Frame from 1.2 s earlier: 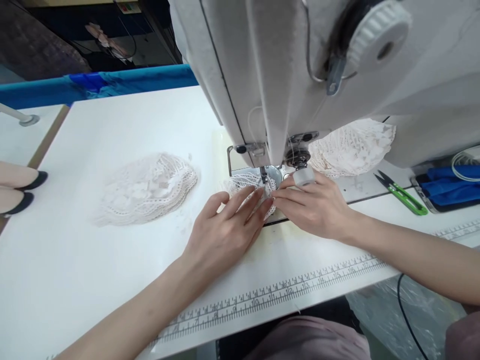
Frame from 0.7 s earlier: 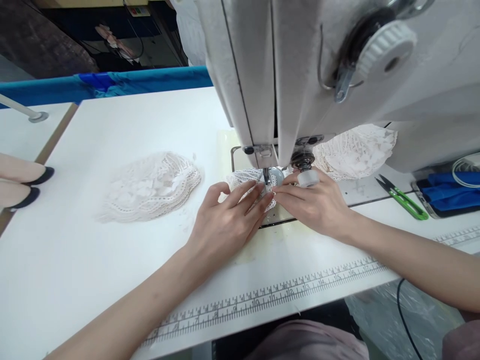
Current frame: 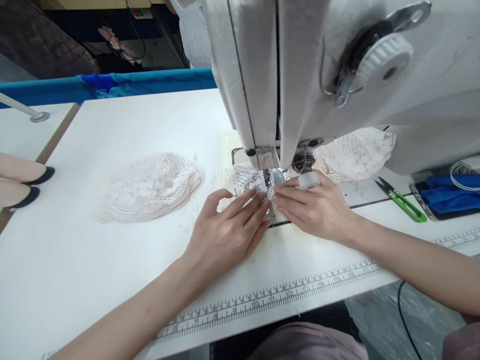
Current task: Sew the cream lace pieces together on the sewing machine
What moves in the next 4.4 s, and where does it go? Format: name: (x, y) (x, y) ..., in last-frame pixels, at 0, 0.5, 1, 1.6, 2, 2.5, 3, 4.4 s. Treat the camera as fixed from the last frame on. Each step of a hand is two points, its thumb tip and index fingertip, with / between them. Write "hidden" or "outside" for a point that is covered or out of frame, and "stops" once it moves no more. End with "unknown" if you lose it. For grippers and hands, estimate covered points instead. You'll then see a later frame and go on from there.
cream lace piece: (247, 182) (244, 180) (244, 175) (244, 175) (252, 187) (263, 203) (278, 197) (279, 187)
left hand: (266, 218)/(273, 203) (266, 213)/(274, 199) (267, 209)/(273, 196) (267, 206)/(274, 193) (250, 194)/(258, 182) (245, 199)/(263, 189) (245, 204)/(271, 198) (258, 217)/(276, 208)
right hand: (282, 202)/(275, 200) (281, 197)/(274, 195) (280, 194)/(275, 191) (279, 194)/(279, 193) (280, 202)/(264, 200) (276, 214)/(267, 212) (276, 201)/(278, 185) (292, 203)/(277, 205)

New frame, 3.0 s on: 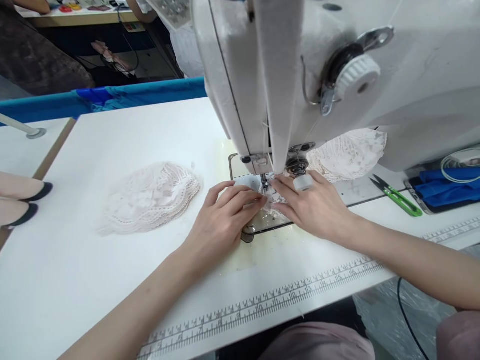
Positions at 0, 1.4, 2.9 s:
cream lace piece: (276, 200) (277, 190) (278, 185)
left hand: (244, 208)/(269, 201) (258, 220)/(275, 211) (249, 212)/(271, 201)
right hand: (274, 204)/(276, 188) (290, 205)/(276, 208) (291, 200)/(274, 202)

